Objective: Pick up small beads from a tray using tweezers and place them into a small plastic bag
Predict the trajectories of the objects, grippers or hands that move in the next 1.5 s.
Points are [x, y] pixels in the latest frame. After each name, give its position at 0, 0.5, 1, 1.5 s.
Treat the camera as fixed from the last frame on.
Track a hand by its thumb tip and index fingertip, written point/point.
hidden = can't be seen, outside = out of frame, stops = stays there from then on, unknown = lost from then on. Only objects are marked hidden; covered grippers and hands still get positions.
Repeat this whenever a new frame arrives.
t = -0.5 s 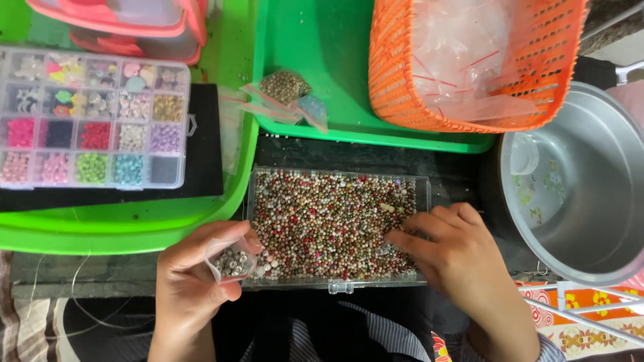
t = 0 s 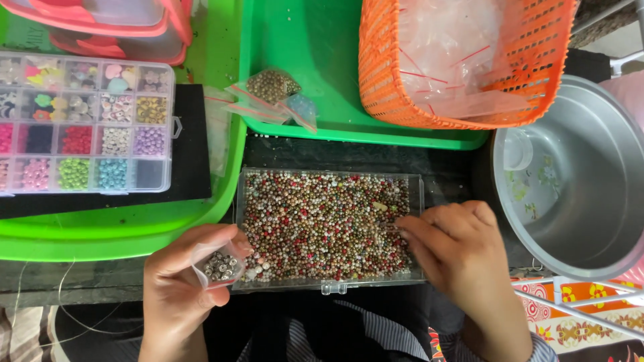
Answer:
right hand: [407, 231]/[399, 222] [408, 227]/[402, 220] [428, 225]/[418, 219] [405, 258]/[393, 248]

